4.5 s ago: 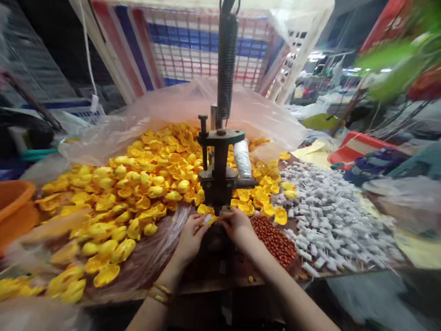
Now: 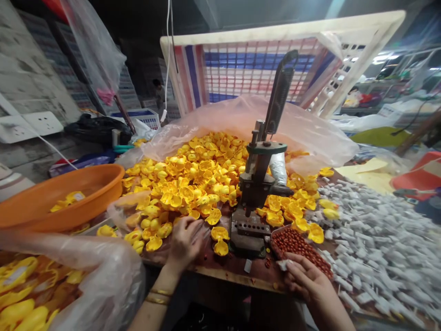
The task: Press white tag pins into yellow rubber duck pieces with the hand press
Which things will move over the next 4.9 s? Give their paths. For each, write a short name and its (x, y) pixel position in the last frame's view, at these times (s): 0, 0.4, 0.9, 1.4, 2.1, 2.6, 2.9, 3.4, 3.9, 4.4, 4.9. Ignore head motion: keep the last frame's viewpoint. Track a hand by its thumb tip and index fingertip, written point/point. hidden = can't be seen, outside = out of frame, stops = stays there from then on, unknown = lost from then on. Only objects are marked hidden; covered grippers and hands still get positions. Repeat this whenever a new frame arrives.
tape-wrapped press lever: (278, 169) (278, 169) (278, 169) (278, 169) (278, 169) (278, 169) (278, 169) (278, 169) (278, 169) (290, 151) (279, 165)
yellow duck piece: (220, 234) (218, 233) (241, 261) (252, 259) (233, 234) (239, 228) (239, 227) (239, 226) (247, 215) (240, 210) hidden
yellow duck piece: (221, 248) (212, 245) (228, 260) (233, 252) hidden hidden hidden hidden hidden hidden hidden
white tag pin: (283, 265) (274, 262) (254, 266) (253, 265) hidden hidden hidden hidden (244, 216) (242, 216) hidden
left hand: (203, 230)/(202, 218) (211, 243)/(212, 223) (230, 250)/(242, 249) (238, 247)/(248, 236) (231, 235)/(229, 228) (235, 232)/(235, 229) (235, 232)/(236, 231) (240, 231)/(242, 225) (246, 219)/(250, 219) (244, 215)/(243, 213) unknown
right hand: (287, 262)/(284, 257) (271, 268)/(270, 261) (255, 276)/(245, 268) (255, 276)/(242, 275) (300, 245)/(294, 249) (246, 241)/(241, 238) (246, 239)/(243, 237) (245, 235)/(245, 235) (294, 141)/(280, 152) (296, 132)/(286, 136) (323, 224)/(322, 225)

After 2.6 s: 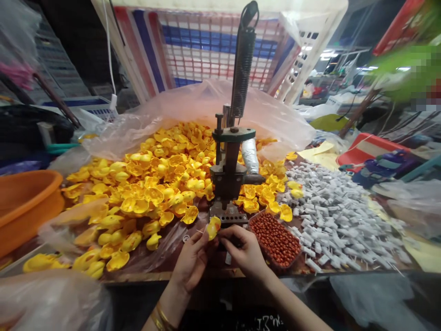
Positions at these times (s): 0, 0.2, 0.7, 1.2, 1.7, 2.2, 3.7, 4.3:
tape-wrapped press lever: (250, 155) (250, 155) (250, 155) (250, 155) (258, 139) (250, 155) stops
yellow duck piece: (214, 227) (213, 227) (214, 225) (223, 210) (215, 207) hidden hidden hidden
yellow duck piece: hidden hidden hidden hidden hidden hidden (220, 240) (212, 222)
white tag pin: hidden hidden hidden hidden hidden hidden (226, 243) (209, 230)
left hand: (211, 232)/(210, 229) (210, 232)/(211, 230) (216, 230)/(218, 222) (222, 215)/(226, 213) (219, 212)/(219, 209) unknown
right hand: (222, 239)/(217, 237) (222, 237)/(219, 236) (221, 232)/(221, 232) (261, 130)/(250, 142) (262, 120)/(253, 125) (291, 206)/(290, 207) (227, 248)/(220, 243) (263, 222)/(257, 227)

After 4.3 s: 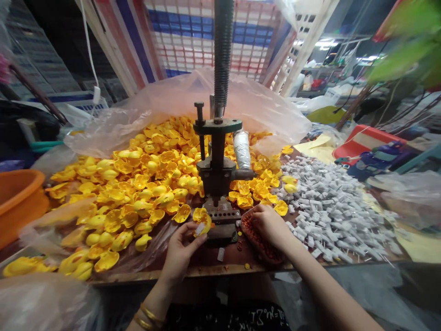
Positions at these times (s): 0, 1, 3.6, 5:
yellow duck piece: (202, 221) (211, 223) hidden hidden
yellow duck piece: hidden hidden (187, 212) (198, 215)
left hand: (208, 235)/(202, 229) (211, 231)/(211, 226) (187, 217)/(179, 200) (205, 225)/(197, 221)
right hand: (256, 219)/(250, 224) (216, 230)/(216, 235) (290, 201)/(288, 201) (261, 220)/(259, 221)

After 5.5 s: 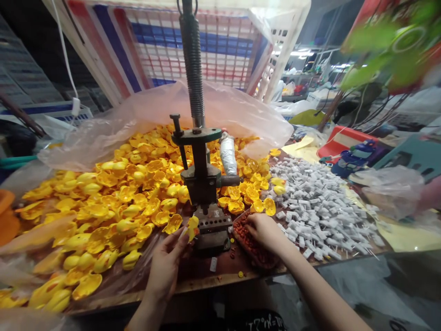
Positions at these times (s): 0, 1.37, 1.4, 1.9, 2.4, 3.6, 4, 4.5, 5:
tape-wrapped press lever: (228, 154) (228, 154) (227, 151) (232, 138) (228, 154) stops
yellow duck piece: (192, 227) (203, 214) (205, 214) (204, 212) hidden hidden hidden hidden hidden
yellow duck piece: hidden hidden hidden hidden (174, 221) (197, 226) (181, 223) (196, 226) (196, 227)
white tag pin: hidden hidden hidden hidden hidden (198, 247) (181, 234) hidden hidden
left hand: (190, 233)/(189, 226) (205, 222)/(208, 220) (205, 222)/(208, 221) (202, 216)/(199, 213) (176, 226)/(171, 221) (195, 249)/(200, 233) (189, 235)/(184, 229) (193, 231)/(194, 226) (191, 232)/(193, 228)
right hand: (248, 225)/(245, 229) (232, 133)/(229, 143) (230, 123)/(228, 134) (232, 108)/(225, 120) (284, 212)/(281, 211) (214, 255)/(199, 249) (249, 229)/(248, 230) (206, 240)/(204, 236) (200, 243)/(203, 238)

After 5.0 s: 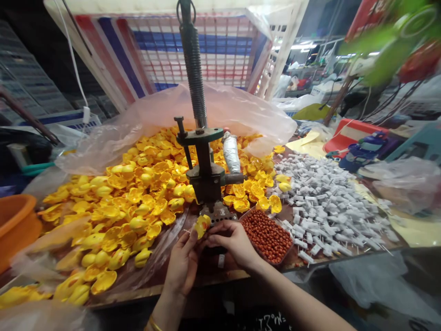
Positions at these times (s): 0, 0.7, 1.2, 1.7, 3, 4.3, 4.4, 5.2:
tape-wrapped press lever: (231, 154) (231, 154) (245, 128) (231, 154) stops
yellow duck piece: (203, 225) (211, 212) (211, 212) hidden hidden hidden hidden hidden
yellow duck piece: hidden hidden hidden hidden (204, 233) (193, 228) (196, 230) (199, 229)
left hand: (198, 229)/(200, 226) (210, 217)/(211, 211) (214, 216)/(212, 216) (161, 210)/(162, 205) (192, 250)/(202, 255) (191, 237)/(189, 230) (194, 236)/(193, 230) (202, 240)/(199, 230)
right hand: (207, 239)/(210, 235) (237, 154)/(232, 159) (241, 110)/(237, 121) (288, 197)/(288, 199) (219, 244)/(215, 245) (256, 222)/(253, 228) (250, 224)/(245, 226) (211, 240)/(215, 244)

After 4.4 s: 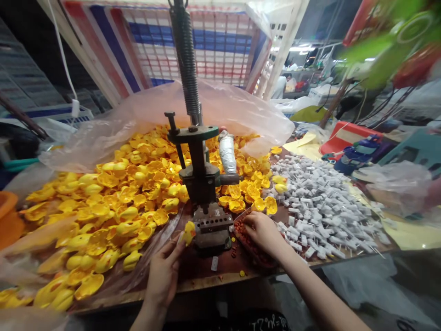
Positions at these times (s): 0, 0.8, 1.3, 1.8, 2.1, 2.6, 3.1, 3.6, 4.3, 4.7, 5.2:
tape-wrapped press lever: (227, 153) (227, 153) (227, 153) (227, 153) (227, 141) (227, 148) (226, 155) stops
yellow duck piece: (189, 232) (193, 230) (192, 230) (203, 213) (205, 214) (196, 215) hidden hidden hidden hidden hidden
yellow duck piece: hidden hidden hidden hidden hidden hidden hidden hidden (194, 242) (206, 243) (198, 234)
yellow duck piece: hidden hidden hidden hidden hidden hidden hidden hidden (186, 225) (204, 224) (191, 218)
white tag pin: hidden (188, 238) (187, 237) (202, 217) (205, 220) hidden hidden hidden hidden hidden hidden
white tag pin: hidden hidden hidden hidden hidden hidden hidden hidden (222, 244) (209, 243) (195, 241)
left hand: (186, 238)/(186, 231) (194, 243)/(192, 232) (193, 241)/(193, 231) (203, 221)/(207, 214) (203, 222)/(209, 222) (203, 216)/(205, 214) (116, 235)/(115, 222) (159, 237)/(165, 230) (192, 246)/(190, 235) (197, 252)/(206, 236) (197, 241)/(199, 234)
right hand: (245, 225)/(239, 228) (205, 242)/(208, 246) (202, 241)/(207, 244) (228, 196)/(230, 204) (226, 101)/(217, 121) (223, 116)/(219, 119) (288, 222)/(287, 223) (285, 205)/(283, 203) (221, 243)/(224, 240) (214, 250)/(210, 257) (241, 232)/(235, 236)

